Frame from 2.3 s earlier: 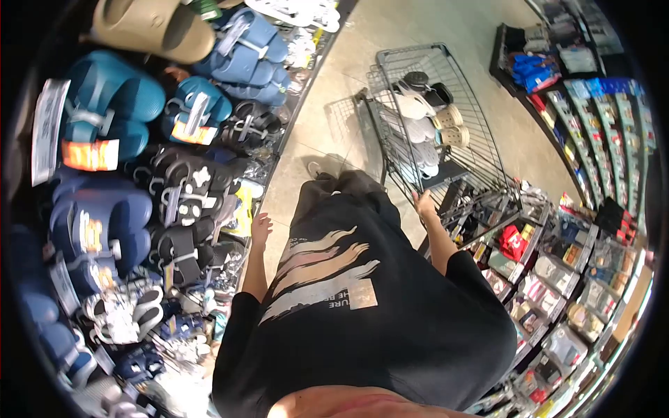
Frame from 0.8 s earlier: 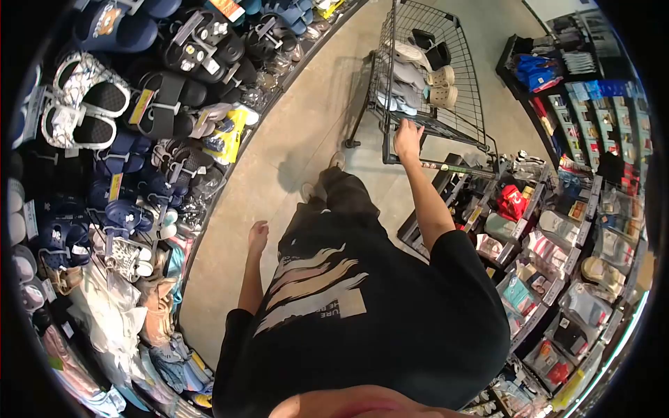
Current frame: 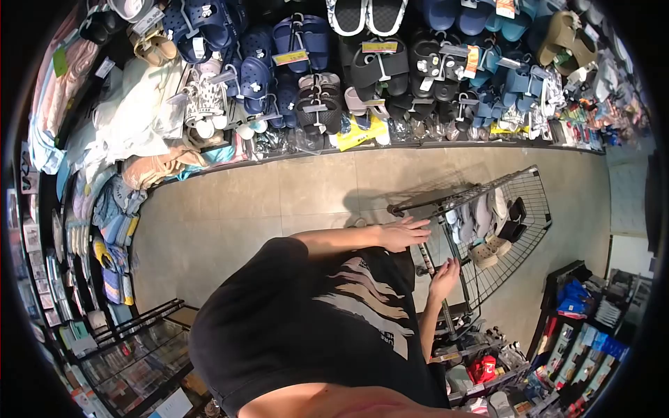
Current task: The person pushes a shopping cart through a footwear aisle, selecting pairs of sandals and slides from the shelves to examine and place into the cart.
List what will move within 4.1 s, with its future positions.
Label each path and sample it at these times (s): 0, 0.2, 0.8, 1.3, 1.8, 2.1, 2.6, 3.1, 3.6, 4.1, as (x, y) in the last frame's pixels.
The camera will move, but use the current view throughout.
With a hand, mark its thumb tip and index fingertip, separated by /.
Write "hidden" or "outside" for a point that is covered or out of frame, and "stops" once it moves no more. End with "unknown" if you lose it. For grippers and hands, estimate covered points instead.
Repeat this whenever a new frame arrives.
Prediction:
wire shopping cart: (483, 235) (476, 237) (489, 237) (493, 240) (491, 245) (493, 244) (495, 243) (489, 236) (478, 232) (481, 237)
left hand: (403, 247)/(426, 241) (397, 246)/(419, 233) (388, 237)/(406, 225) (393, 238)/(402, 228) (388, 236)/(403, 230) stops
right hand: (448, 263)/(452, 259) (434, 262)/(439, 257) (418, 253)/(423, 250) (418, 254)/(421, 252) (419, 256)/(419, 256) (419, 255)/(422, 254) (421, 256)/(422, 255) (420, 255)/(422, 253) (405, 255)/(410, 255) (398, 258)/(405, 264)

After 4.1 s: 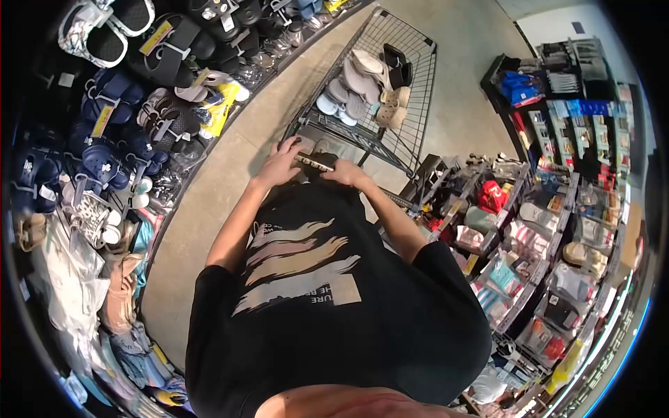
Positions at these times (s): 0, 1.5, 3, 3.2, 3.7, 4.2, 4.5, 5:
wire shopping cart: (374, 96) (381, 74) (253, 170) (253, 170) (322, 123) (318, 126) (307, 134) (293, 138)
pair of beige perforated clogs: (393, 108) (393, 104) (157, 205) (138, 217) (59, 287) (39, 274) (37, 277) (32, 249)
left hand: (297, 171)/(302, 147) (296, 168)/(302, 151) (176, 225)/(179, 214) (146, 244)/(148, 235) (72, 294)/(68, 289) (48, 284)/(46, 277) (48, 286)/(46, 280) (42, 257)/(40, 254)
right hand: (323, 176)/(335, 175) (393, 102)/(387, 107) (162, 187)/(158, 175) (181, 156)/(175, 122) (318, 159)/(335, 154) (310, 162)/(327, 160) (300, 165)/(317, 164) (283, 171)/(299, 171)

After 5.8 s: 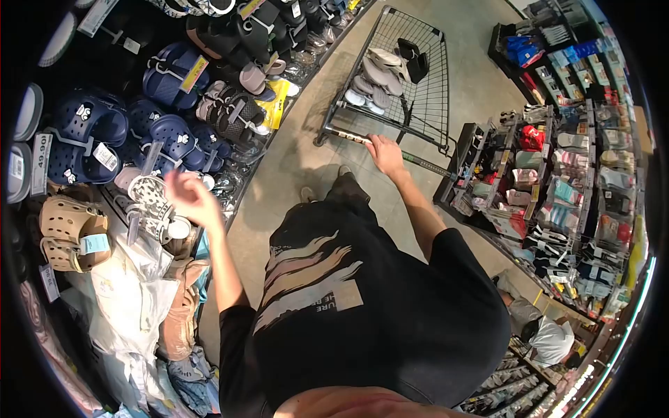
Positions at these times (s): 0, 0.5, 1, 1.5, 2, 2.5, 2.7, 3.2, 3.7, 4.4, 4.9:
wire shopping cart: (397, 89) (399, 73) (398, 74) (391, 74) (386, 64) (337, 58) (337, 58) (337, 58) (353, 86) (349, 81) (342, 84)
pair of black quilted slides: (413, 61) (413, 61) (406, 52) (403, 60) (414, 36) (301, 19) (212, 58) (131, 74) (110, 52) (111, 49) (107, 56)
left hand: (190, 179)/(174, 173) (334, 142)/(333, 121) (340, 130)/(335, 110) (343, 130)/(340, 116) (341, 126)/(340, 111) (308, 90)/(307, 70) (252, 104)/(257, 94) (153, 86)/(154, 85) (131, 54)/(131, 53) (137, 56)/(139, 53) (131, 53)/(133, 50)
right hand: (367, 145)/(371, 140) (393, 130)/(385, 118) (413, 58)/(413, 56) (403, 62)/(409, 64) (430, 39)/(433, 43) (351, 2)/(354, 3) (265, 21)/(268, 18) (296, 100)/(296, 82) (336, 140)/(342, 129) stops

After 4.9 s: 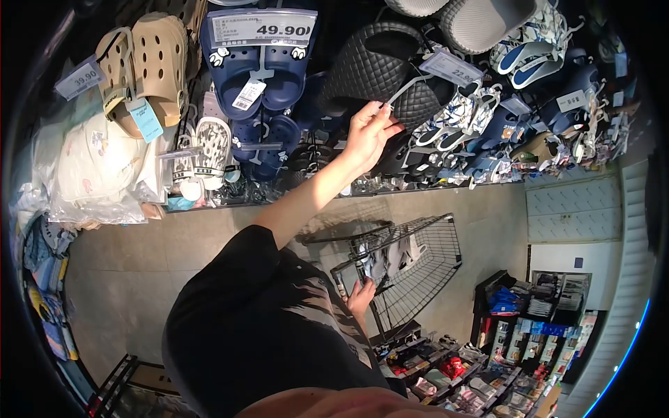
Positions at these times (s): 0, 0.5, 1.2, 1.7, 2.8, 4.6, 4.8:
wire shopping cart: (406, 266) (405, 266) (413, 272) (403, 280) (401, 287) hidden hidden
pair of black quilted slides: (382, 75) (370, 58) hidden hidden hidden hidden hidden
left hand: (388, 108)/(392, 111) (384, 78)/(385, 82) (391, 291)/(407, 295) (377, 365)/(393, 370) (388, 362)/(409, 360) (361, 267)/(364, 270) (363, 267)/(365, 269)

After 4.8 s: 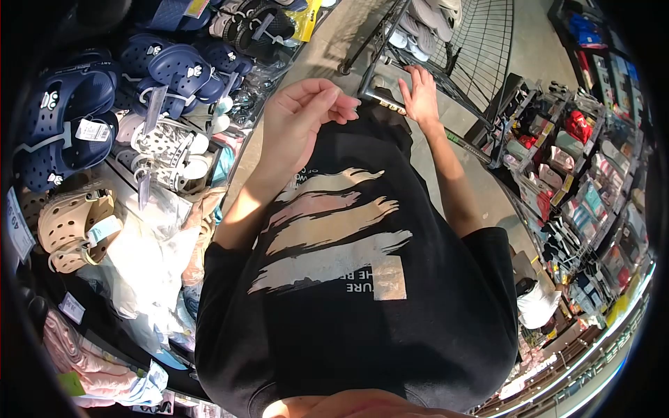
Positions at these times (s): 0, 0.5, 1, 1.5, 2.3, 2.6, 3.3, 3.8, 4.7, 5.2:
wire shopping cart: hidden hidden (450, 55) (461, 44) (452, 21) (462, 14) (510, 14) (528, 12) outside hidden
left hand: (329, 93)/(338, 91) (327, 97)/(333, 91) (330, 94)/(327, 75) (365, 88)/(362, 67) (381, 108)/(387, 97) (392, 102)/(390, 87) (421, 64)/(416, 59) (451, 24)/(445, 21) outside (545, 4)/outside

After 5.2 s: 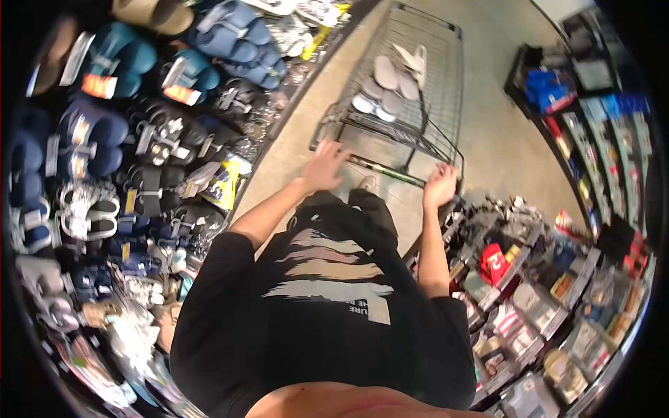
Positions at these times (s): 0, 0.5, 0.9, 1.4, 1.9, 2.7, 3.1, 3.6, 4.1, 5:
wire shopping cart: (402, 92) (421, 84) (414, 81) (419, 76) (448, 67) (453, 21) (457, 9) outside (462, 5) (465, 14)
left hand: (342, 174)/(348, 153) (357, 153)/(362, 149) (361, 150)/(362, 149) (355, 159)/(373, 139) (385, 127)/(404, 111) (293, 171)/(294, 154) (281, 106)/(286, 96) (312, 57)/(321, 50) (325, 7)/(334, 4) outside
right hand: (440, 175)/(441, 168) (455, 155)/(455, 151) (436, 154)/(438, 156) (426, 165)/(438, 173) (452, 139)/(461, 134) (410, 58)/(422, 45) (430, 48)/(434, 35) (445, 25)/(445, 28) (437, 9)/(441, 16) (452, 7)/(451, 9)

